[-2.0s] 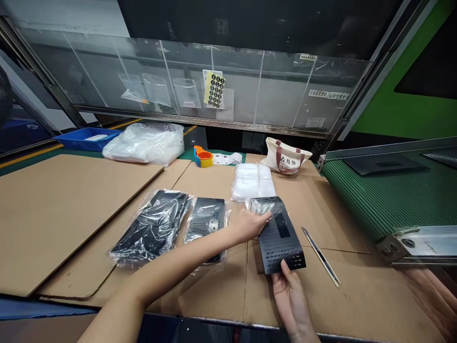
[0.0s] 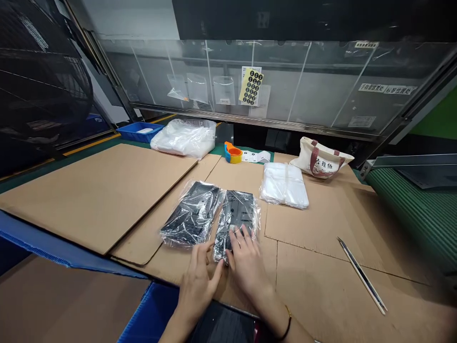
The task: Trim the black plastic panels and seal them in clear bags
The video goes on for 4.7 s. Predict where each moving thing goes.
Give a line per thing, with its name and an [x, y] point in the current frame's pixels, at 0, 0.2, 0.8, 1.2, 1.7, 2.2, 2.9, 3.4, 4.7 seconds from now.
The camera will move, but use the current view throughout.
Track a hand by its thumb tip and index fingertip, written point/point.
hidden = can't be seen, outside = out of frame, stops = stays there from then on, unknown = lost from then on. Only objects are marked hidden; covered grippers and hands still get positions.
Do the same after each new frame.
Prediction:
black perforated plastic panel: [431, 177] [431, 177] [431, 177] [431, 177] [449, 174] [406, 174] [284, 276] [280, 274] [273, 272]
silver utility knife: [362, 275] [362, 275] [362, 275] [362, 275] [362, 275] [362, 275] [357, 261] [323, 251] [304, 236]
left hand: [219, 258]/[215, 245] [216, 252]/[217, 244] [205, 253]/[197, 258] unknown
right hand: [228, 247]/[226, 231] [235, 261]/[222, 249] [281, 260]/[278, 247] [389, 209]/[399, 202] [431, 170]/[435, 172] [388, 201]/[403, 194] [355, 262]/[357, 257] [327, 254]/[312, 239] [312, 242]/[299, 229]

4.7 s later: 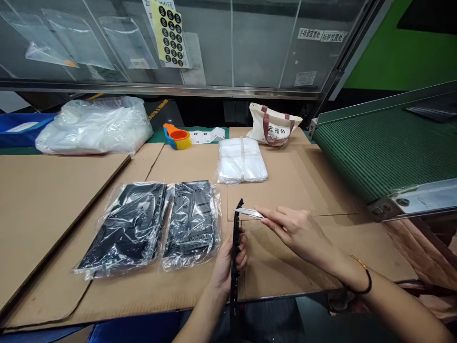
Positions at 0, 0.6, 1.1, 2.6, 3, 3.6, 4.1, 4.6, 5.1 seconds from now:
black perforated plastic panel: [236, 259] [233, 260] [234, 261] [258, 202] [273, 201] [279, 199] [279, 195] stops
silver utility knife: [258, 215] [254, 224] [257, 215] [306, 226] hidden hidden hidden hidden hidden
left hand: [238, 230]/[244, 232] [237, 232]/[243, 232] [237, 233]/[243, 232] [249, 208]/[248, 199] unknown
right hand: [264, 221]/[254, 209] [263, 231]/[251, 218] [265, 222]/[255, 208] [298, 193]/[281, 203] [301, 193]/[294, 192] [313, 190]/[299, 190] [313, 190]/[298, 189] [316, 191]/[299, 189] [318, 192]/[298, 190]

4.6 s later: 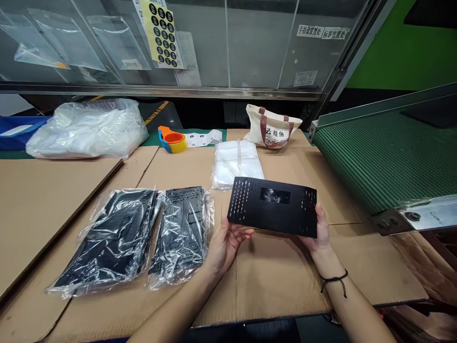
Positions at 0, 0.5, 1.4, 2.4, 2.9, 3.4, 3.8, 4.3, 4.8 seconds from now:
black perforated plastic panel: [273, 207] [270, 206] [264, 213] [260, 216] [258, 217] [255, 217] [260, 209] [254, 217] [268, 212]
left hand: [227, 215]/[238, 228] [227, 210]/[234, 223] [241, 224]/[235, 201] [247, 227]/[252, 208] [247, 228]/[255, 210] [257, 242]/[265, 220] [241, 230]/[226, 206] unknown
right hand: [315, 201]/[297, 198] [317, 203]/[296, 199] [299, 206]/[290, 203] [293, 208]/[284, 205] [291, 210]/[282, 208] [287, 211]/[280, 209] [288, 213]/[284, 204] [285, 220]/[283, 209] [297, 213]/[310, 198]

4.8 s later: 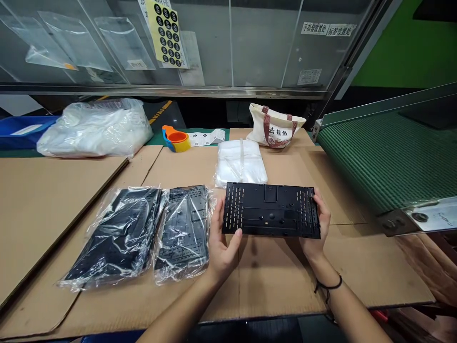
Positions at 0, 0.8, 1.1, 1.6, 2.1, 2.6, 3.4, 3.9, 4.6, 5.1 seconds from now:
black perforated plastic panel: [271, 211] [274, 211] [272, 210] [268, 208] [268, 211] [261, 211] [295, 181] [281, 190] stops
left hand: [239, 228]/[219, 202] [249, 231]/[221, 201] [251, 230]/[222, 198] [249, 228]/[223, 197] [247, 229]/[220, 199] [245, 229]/[216, 200] [296, 288]/[303, 278] [239, 176]/[241, 181] [230, 178]/[228, 180] [236, 173]/[230, 172]
right hand: [301, 213]/[314, 197] [306, 211]/[319, 194] [298, 212]/[316, 195] [296, 212]/[314, 194] [295, 211]/[313, 190] [291, 212]/[298, 194] [297, 206]/[295, 209] [286, 209]/[281, 210] [285, 208]/[280, 212] [284, 209]/[279, 214]

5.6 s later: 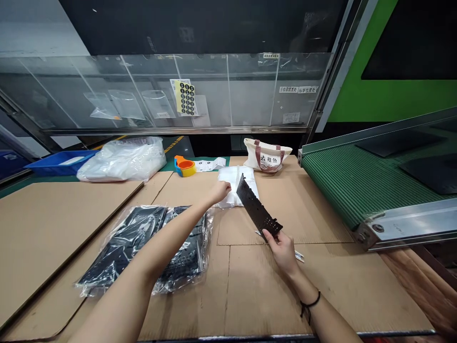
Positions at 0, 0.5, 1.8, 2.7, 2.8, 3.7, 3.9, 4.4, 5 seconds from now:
black perforated plastic panel: [258, 208] [264, 207] [238, 244] [246, 254] [252, 247] [252, 222] [249, 218] [224, 229] [244, 219]
clear plastic bag: [236, 186] [231, 187] [209, 221] [225, 217] [233, 206] [251, 220] [249, 218] [224, 231] [246, 218]
left hand: [234, 190]/[231, 187] [225, 184]/[223, 183] [218, 194]/[223, 198] [240, 225]/[246, 209] [244, 231]/[250, 216] [241, 270]/[252, 245] [233, 271]/[240, 256] [217, 257]/[219, 260] [222, 271]/[227, 247]
right hand: [265, 230]/[264, 237] [268, 227]/[266, 234] [271, 251]/[264, 247] [251, 284]/[256, 278] [251, 283]/[254, 280] [247, 256]/[244, 256] [250, 255]/[251, 235] [243, 270]/[223, 256] [224, 277]/[241, 244]

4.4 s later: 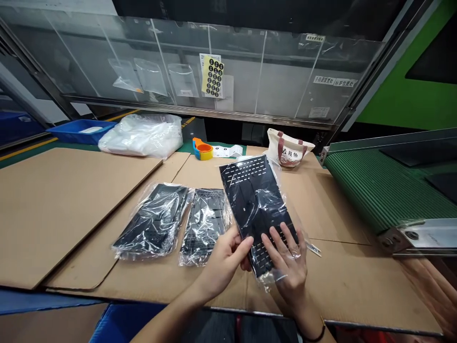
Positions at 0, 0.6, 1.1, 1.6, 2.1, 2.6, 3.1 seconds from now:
black perforated plastic panel: [258, 213] [276, 206] [215, 224] [207, 225] [198, 226] [207, 236] [214, 219]
clear plastic bag: [258, 215] [279, 206] [215, 224] [207, 227] [198, 226] [207, 236] [214, 219]
stack of bagged black panels: [204, 230] [204, 230] [204, 230] [207, 230] [200, 228] [209, 230] [215, 219]
left hand: [257, 238]/[253, 242] [257, 252]/[261, 231] [189, 230]/[191, 210] [194, 220]/[188, 207] [184, 228]/[181, 206] [204, 250]/[197, 215] unknown
right hand: [275, 253]/[260, 239] [256, 258]/[267, 230] [230, 215]/[227, 212] [215, 214]/[221, 201] [206, 237]/[216, 206] [203, 254]/[216, 215] [211, 239]/[221, 216]

